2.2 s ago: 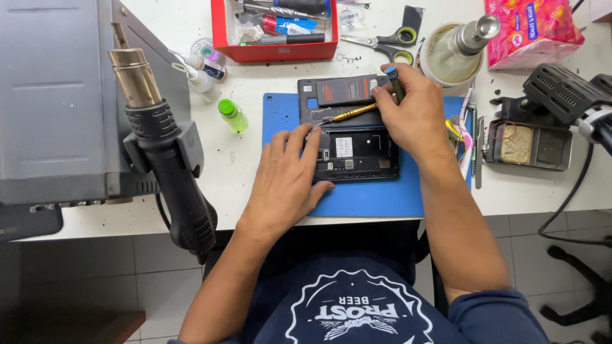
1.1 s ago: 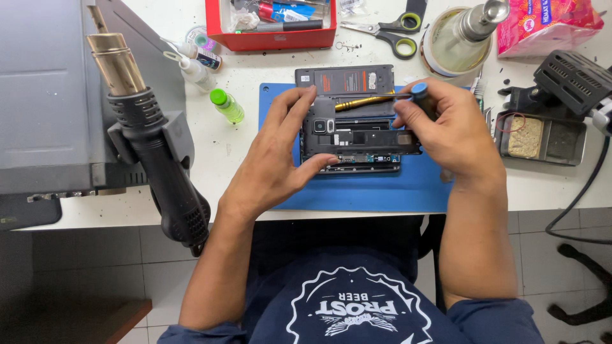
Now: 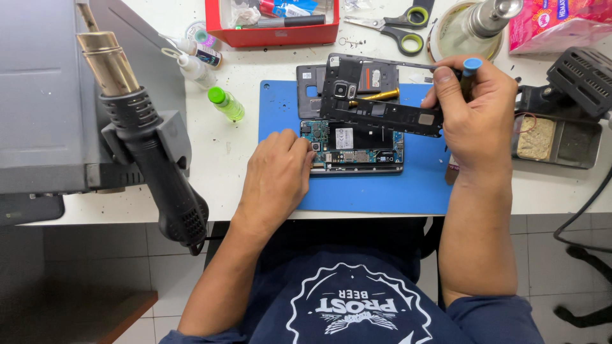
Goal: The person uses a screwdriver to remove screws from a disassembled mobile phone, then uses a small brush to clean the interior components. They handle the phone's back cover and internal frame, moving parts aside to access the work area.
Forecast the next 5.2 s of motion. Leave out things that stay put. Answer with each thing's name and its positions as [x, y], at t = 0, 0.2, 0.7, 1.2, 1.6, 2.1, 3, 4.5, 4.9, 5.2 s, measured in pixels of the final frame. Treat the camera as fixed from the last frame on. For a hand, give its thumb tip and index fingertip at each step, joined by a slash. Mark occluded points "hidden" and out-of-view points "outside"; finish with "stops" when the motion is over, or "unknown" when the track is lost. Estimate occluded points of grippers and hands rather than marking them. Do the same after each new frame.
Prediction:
black phone midframe with camera window: [382, 96] [380, 97] [372, 133] [374, 153] [377, 148] [370, 115] [353, 98] [346, 94] [370, 93] [375, 94]
screwdriver with blue cap: [469, 81] [465, 83] [440, 102] [431, 114] [437, 110] [450, 91] [458, 111] [408, 141] [409, 150] [409, 150]
left hand: [309, 152]/[303, 158] [317, 142]/[311, 149] [311, 110]/[314, 117] [326, 97]/[324, 104] [318, 91]/[319, 98] [320, 113]/[315, 87] [287, 111]/[280, 64] [293, 100]/[273, 43] [305, 90]/[301, 49] [327, 100]/[323, 57]
right hand: [440, 68]/[434, 70] [438, 70]/[431, 72] [410, 94]/[403, 101] [401, 112]/[393, 118] [405, 108]/[396, 114] [416, 84]/[413, 74] [423, 90]/[416, 91] [413, 109]/[421, 84] [409, 94]/[421, 58] [410, 92]/[420, 60]

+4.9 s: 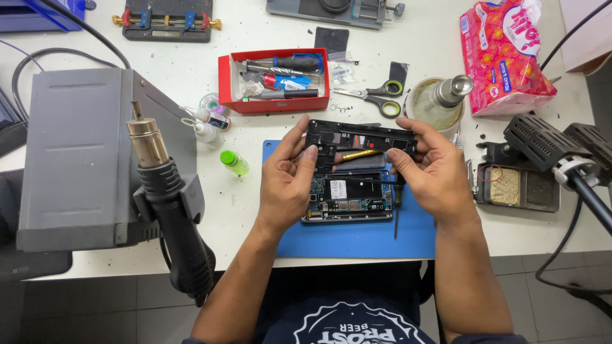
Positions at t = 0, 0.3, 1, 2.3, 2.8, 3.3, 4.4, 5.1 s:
black phone midframe with camera window: [360, 151] [364, 152] [365, 154] [357, 155] [345, 164] [349, 171] [368, 191] [355, 194]
left hand: [304, 150]/[300, 117] [323, 158]/[319, 123] [331, 152]/[339, 154] [326, 149]/[332, 145] [334, 162]/[339, 152] [343, 170]/[353, 164] [342, 164]/[352, 153] [331, 156]/[338, 153]
right hand: [392, 152]/[400, 122] [393, 150]/[399, 123] [396, 149]/[402, 129] [391, 155]/[400, 133] [342, 162]/[348, 161] [353, 168]/[354, 171] [381, 169]/[363, 171] [370, 162]/[359, 164]

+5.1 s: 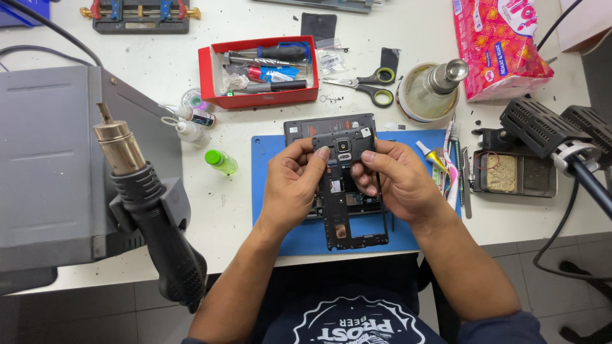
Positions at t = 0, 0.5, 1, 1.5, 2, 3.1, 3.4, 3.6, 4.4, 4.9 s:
black phone midframe with camera window: [350, 188] [350, 189] [351, 192] [350, 189] [349, 192] [430, 207] [443, 210] [439, 211] [431, 211] [431, 210]
left hand: [324, 151]/[330, 147] [322, 153]/[328, 153] [325, 153]/[331, 158] [325, 152]/[333, 152] [329, 155]/[337, 155] [433, 168]/[435, 177] [448, 171]/[451, 178] [445, 174]/[449, 183] [437, 175]/[439, 184] [435, 174]/[439, 183]
right hand: [364, 155]/[353, 157] [363, 155]/[352, 158] [364, 156]/[354, 161] [364, 158]/[354, 154] [367, 147]/[356, 151] [500, 164]/[490, 152] [486, 168]/[472, 155] [469, 169]/[460, 163] [465, 167]/[462, 156] [467, 163]/[463, 158]

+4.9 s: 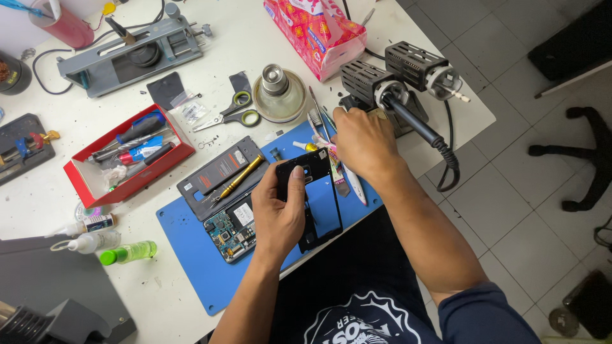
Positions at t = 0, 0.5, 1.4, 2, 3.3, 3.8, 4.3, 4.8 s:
black phone midframe with camera window: [311, 198] [309, 199] [308, 197] [307, 197] [304, 201] [272, 209] [261, 208] [262, 209]
small thin metal blade: hidden hidden hidden hidden hidden [319, 154] [273, 162] [261, 163]
metal tweezers: hidden hidden [322, 131] [324, 136] [317, 145] stops
left hand: [294, 168]/[307, 172] [296, 169]/[308, 173] [292, 168]/[303, 172] [289, 167]/[301, 170] [277, 168]/[292, 172] [237, 174]/[251, 176] [220, 179]/[243, 177] [216, 182]/[240, 181]
right hand: [341, 135]/[340, 131] [338, 133]/[340, 134] [333, 137]/[331, 133] [336, 130]/[333, 127] [336, 135]/[340, 134] [314, 138]/[315, 142] [271, 167]/[266, 153] [261, 166]/[253, 157]

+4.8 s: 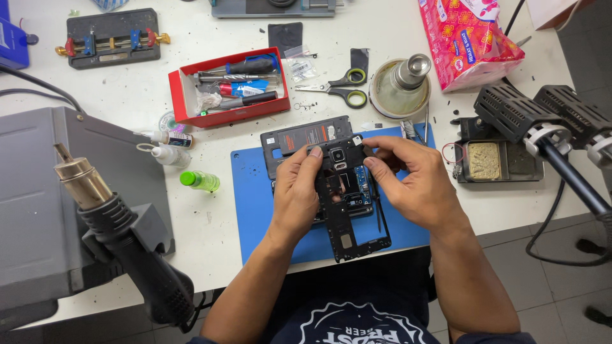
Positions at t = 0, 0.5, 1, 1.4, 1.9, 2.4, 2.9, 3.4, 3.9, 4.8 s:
black phone midframe with camera window: [351, 198] [349, 195] [345, 186] [344, 188] [311, 178] [303, 198] [304, 194] [307, 191] [308, 191] [312, 196]
small thin metal blade: [370, 152] [369, 151] [378, 152] [383, 162] [367, 170] [358, 178] [340, 169] [335, 164] [333, 165] [336, 170]
left hand: [318, 151]/[340, 161] [322, 153]/[343, 164] [333, 151]/[319, 132] [393, 212]/[322, 119] [341, 184]/[289, 120] [330, 217]/[298, 153] [330, 211]/[310, 161] [331, 205]/[312, 159] [331, 205]/[314, 159] [328, 212]/[319, 166]
right hand: [368, 155]/[365, 143] [368, 155]/[363, 141] [375, 157]/[380, 144] [374, 173]/[383, 165] [366, 180]/[372, 165] [360, 183]/[368, 185] [347, 174]/[347, 173] [340, 167]/[334, 163] [338, 167]/[334, 163] [342, 170]/[335, 170]

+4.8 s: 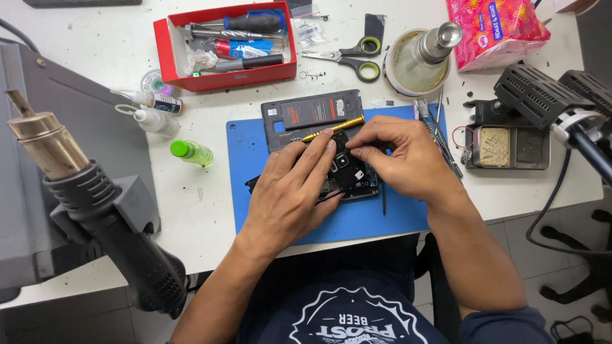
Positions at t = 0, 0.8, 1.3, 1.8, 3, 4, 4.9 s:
small thin metal blade: [348, 148] [350, 148] [353, 144] [356, 147] [340, 144] [341, 144] [366, 140]
left hand: [335, 193]/[332, 143] [336, 192]/[332, 143] [339, 192]/[333, 142] [343, 188]/[328, 143] [340, 172]/[319, 135] [340, 177]/[317, 131] [352, 186]/[338, 144]
right hand: [354, 148]/[347, 148] [356, 151]/[350, 150] [360, 148]/[354, 144] [362, 149]/[358, 146] [345, 150]/[341, 146] [345, 147]/[341, 143] [371, 147]/[371, 139]

